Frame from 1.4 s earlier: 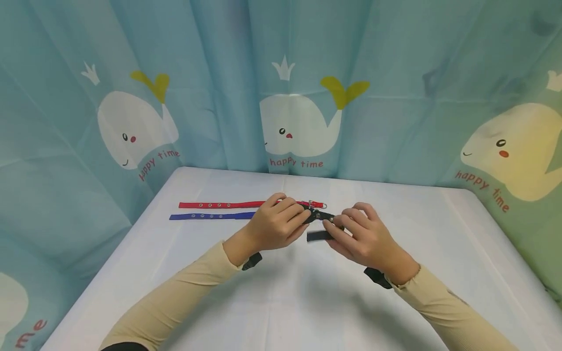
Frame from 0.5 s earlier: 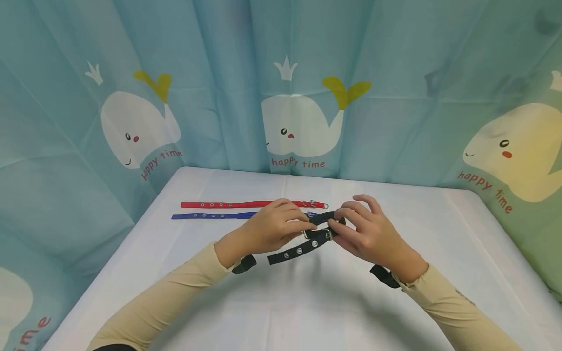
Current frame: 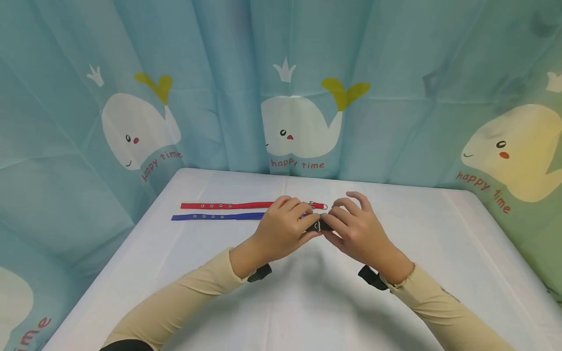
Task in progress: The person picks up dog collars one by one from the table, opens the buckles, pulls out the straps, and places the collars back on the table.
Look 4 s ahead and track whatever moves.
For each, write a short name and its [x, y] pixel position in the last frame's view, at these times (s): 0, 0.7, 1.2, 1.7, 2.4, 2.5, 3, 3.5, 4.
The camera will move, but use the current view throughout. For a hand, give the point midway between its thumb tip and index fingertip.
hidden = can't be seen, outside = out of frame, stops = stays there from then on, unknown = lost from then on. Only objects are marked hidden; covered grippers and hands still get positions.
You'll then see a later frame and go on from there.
left hand: [319, 225] [305, 221] [310, 224] [304, 221] [310, 223] [311, 223] [311, 222] [309, 219] [306, 220]
right hand: [324, 222] [328, 223] [324, 224] [321, 225] [315, 223] [314, 223] [318, 220] [318, 218] [312, 220]

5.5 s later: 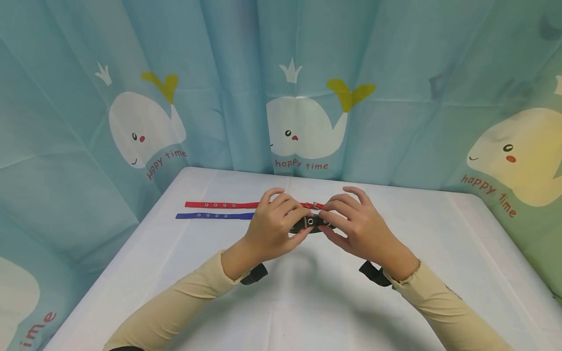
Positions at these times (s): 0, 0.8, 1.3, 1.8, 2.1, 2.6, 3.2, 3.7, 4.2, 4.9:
black dog collar: [313, 223] [312, 225] [312, 227] [311, 226] [311, 227] [310, 225] [283, 261] [287, 254] [288, 253] [273, 228]
left hand: [311, 222] [310, 223] [312, 225] [311, 225] [311, 224] [309, 224] [306, 223] [304, 225] [304, 223] [242, 225]
right hand: [319, 221] [320, 223] [316, 226] [318, 225] [317, 225] [321, 223] [319, 225] [315, 225] [316, 224] [333, 234]

